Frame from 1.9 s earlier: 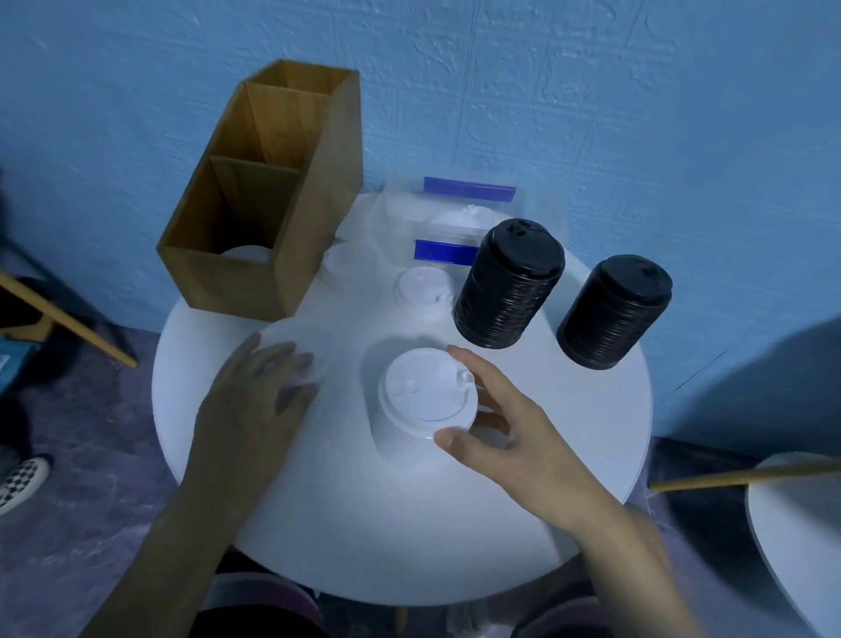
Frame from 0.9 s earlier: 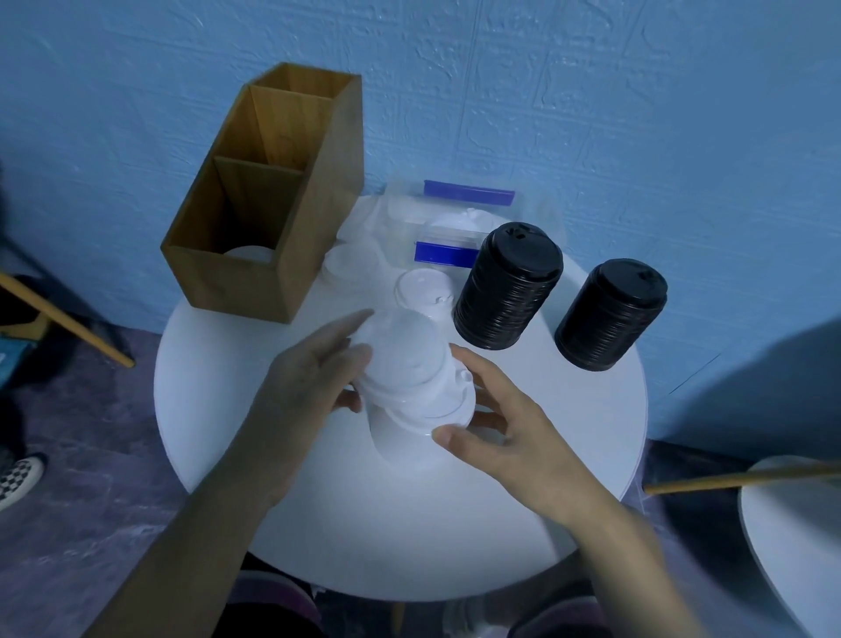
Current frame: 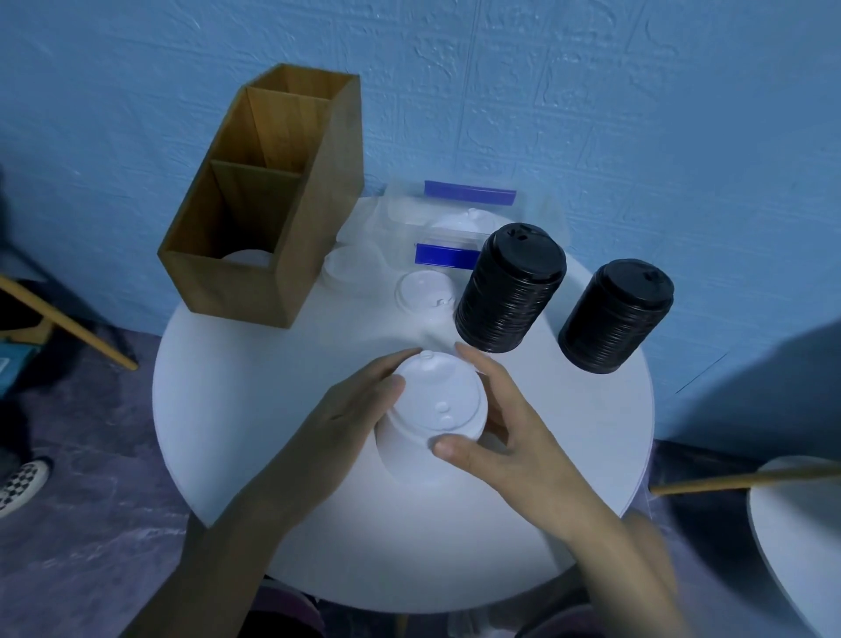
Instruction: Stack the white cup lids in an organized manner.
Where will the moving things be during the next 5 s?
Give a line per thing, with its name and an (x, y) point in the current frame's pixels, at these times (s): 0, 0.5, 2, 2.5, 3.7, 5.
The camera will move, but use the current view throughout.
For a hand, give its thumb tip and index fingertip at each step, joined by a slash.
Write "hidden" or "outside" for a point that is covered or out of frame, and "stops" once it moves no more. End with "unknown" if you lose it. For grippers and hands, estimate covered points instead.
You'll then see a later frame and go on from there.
stack of white cup lids: (428, 421) (463, 412) (428, 413) (430, 414) (438, 395) (429, 405)
white cup lid: (438, 392) (472, 391) hidden hidden hidden hidden
white cup lid: (426, 293) (430, 296) (425, 355) (437, 362) (448, 371) (440, 382)
white cup lid: (364, 224) (364, 224) (364, 224) (364, 224) (355, 246) (392, 322)
left hand: (409, 378)/(443, 364) (431, 328)/(428, 294) (440, 400)/(422, 321) (422, 400)/(417, 336) (359, 272)/(356, 264) (361, 300)/(353, 264)
right hand: (431, 444)/(452, 351) (468, 445)/(482, 355) (434, 428)/(452, 336) (433, 424)/(460, 327) (445, 422)/(455, 336) (441, 424)/(447, 339)

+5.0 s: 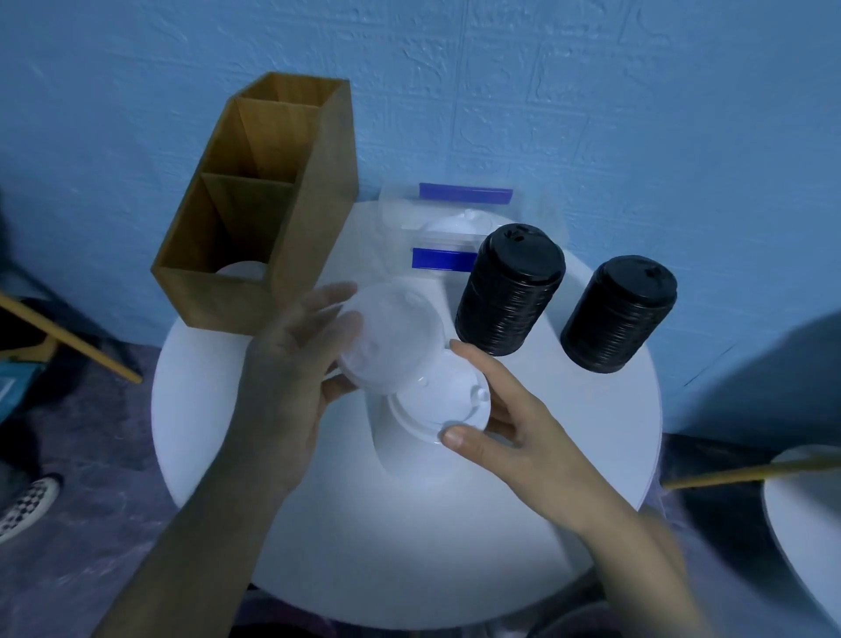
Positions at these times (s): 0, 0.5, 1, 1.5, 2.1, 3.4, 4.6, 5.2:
stack of white cup lids: (431, 418) (430, 432) (426, 428) (428, 422) (450, 411) (443, 435) (480, 421) (482, 420)
clear plastic box with blue clips: (460, 228) (460, 228) (460, 228) (460, 228) (460, 228) (460, 228) (466, 227) (441, 171)
white cup lid: (389, 335) (424, 370) (432, 386) (434, 388) (459, 384) hidden hidden hidden
white cup lid: (370, 299) (370, 299) (370, 299) (370, 299) (368, 297) (441, 375) (492, 398) (494, 395)
left hand: (357, 315)/(347, 277) (401, 356)/(398, 324) (407, 369)/(394, 343) (424, 412)/(416, 346) (402, 347)/(386, 302) (451, 431)/(433, 333) (396, 240)/(395, 223) unknown
right hand: (444, 438)/(448, 350) (441, 445)/(467, 336) (443, 442)/(449, 349) (443, 438)/(457, 343) (448, 440)/(457, 348) (446, 450)/(478, 330) (488, 438)/(488, 358) (490, 438)/(492, 353)

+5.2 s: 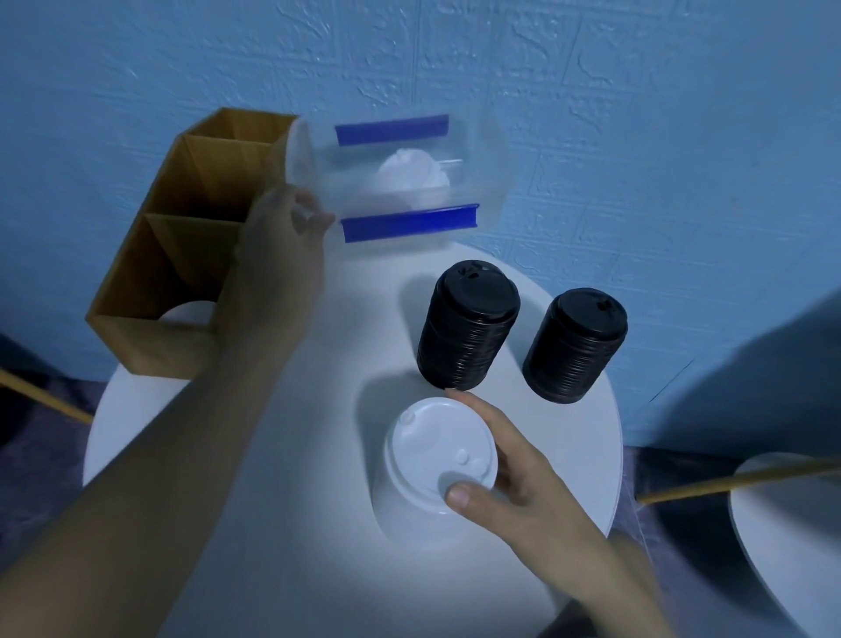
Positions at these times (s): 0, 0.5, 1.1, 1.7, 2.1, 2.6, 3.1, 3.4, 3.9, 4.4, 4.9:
stack of white cup lids: (434, 471) (435, 472) (416, 524) (464, 583) (475, 579) (465, 550) (459, 540) (460, 540) (461, 538) (458, 557) (454, 554)
clear plastic box with blue clips: (391, 211) (343, 138) (239, 294) (247, 444) (262, 484) (262, 464) stops
white cup lid: (443, 447) (442, 454) (419, 522) (478, 603) (492, 599) (479, 560) (470, 547) (472, 545) (474, 542) (486, 560) hidden
white cup lid: hidden (364, 151) (278, 294) (278, 433) (293, 467) (287, 452) (287, 452) (300, 445) (341, 417) (447, 462) (458, 498)
right hand: (441, 490)/(443, 398) (439, 483)/(441, 405) (434, 535)/(428, 446) (485, 600)/(482, 495) (488, 596)/(494, 487) (492, 571)/(488, 465) (486, 558)/(480, 461) (485, 556)/(478, 461) (470, 550)/(477, 461) (476, 559)/(476, 455) (482, 579)/(478, 447)

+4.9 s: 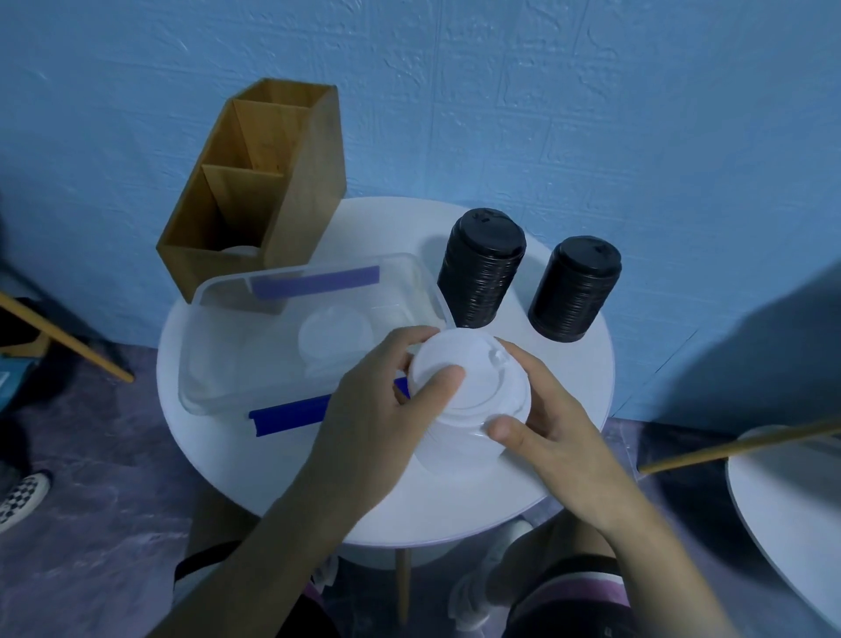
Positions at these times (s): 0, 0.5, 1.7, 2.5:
white cup lid: (335, 337) (335, 337) (406, 312) (474, 371)
left hand: (464, 355)/(439, 332) (463, 362)/(445, 335) (412, 310)/(378, 316) (436, 347)/(433, 312)
right hand: (484, 418)/(484, 344) (475, 424)/(485, 340) (469, 434)/(479, 349) (467, 443)/(491, 332)

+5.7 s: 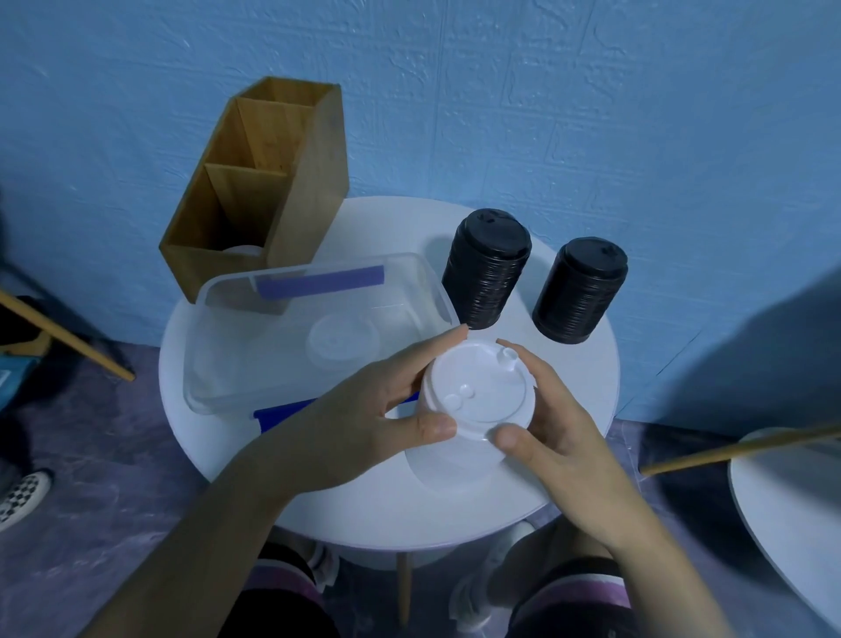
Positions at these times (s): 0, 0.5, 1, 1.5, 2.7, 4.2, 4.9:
white cup lid: (343, 342) (348, 332) (351, 326) (439, 317) (468, 374) (467, 398) (466, 397)
left hand: (456, 425)/(467, 336) (404, 329)/(404, 296) (369, 350)/(335, 304) (448, 357)/(440, 261) (486, 435)/(471, 324) (482, 452)/(452, 347) (479, 479)/(440, 344)

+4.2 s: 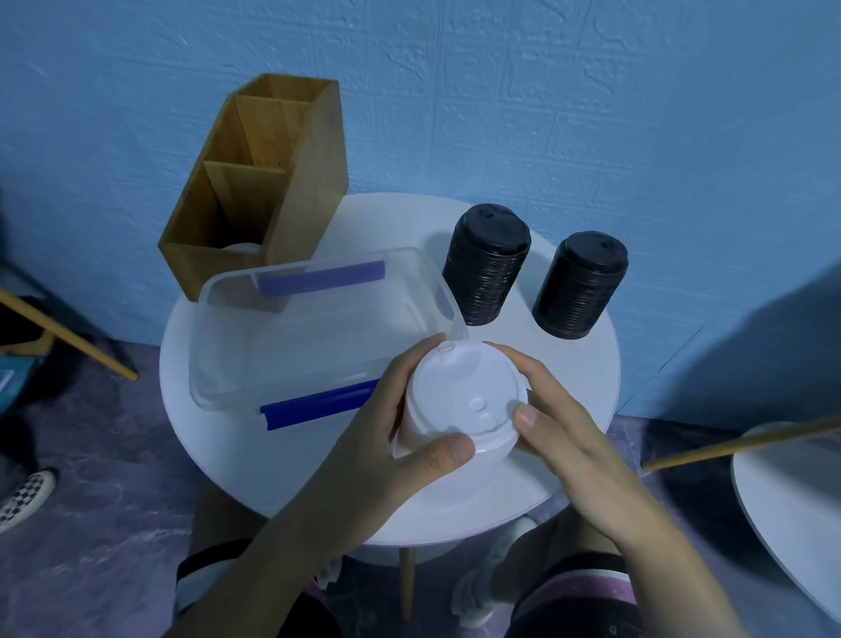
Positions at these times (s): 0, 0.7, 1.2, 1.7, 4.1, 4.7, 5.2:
stack of white cup lids: (460, 418) (459, 417) (452, 412) (458, 417) (413, 333) (409, 325) (399, 333)
clear plastic box with blue clips: (325, 333) (325, 333) (325, 333) (325, 333) hidden (414, 185) (414, 185)
white cup lid: (465, 392) (467, 393) (464, 391) (471, 391) (421, 314) (416, 305) (402, 309)
left hand: (481, 446)/(451, 341) (479, 473)/(439, 339) (466, 471)/(446, 351) (336, 404)/(339, 365) unknown
right hand: (507, 413)/(477, 363) (515, 391)/(479, 332) (480, 413)/(455, 357) (491, 411)/(467, 353) (410, 361)/(424, 287) (406, 353)/(429, 265) (427, 304)/(410, 280)

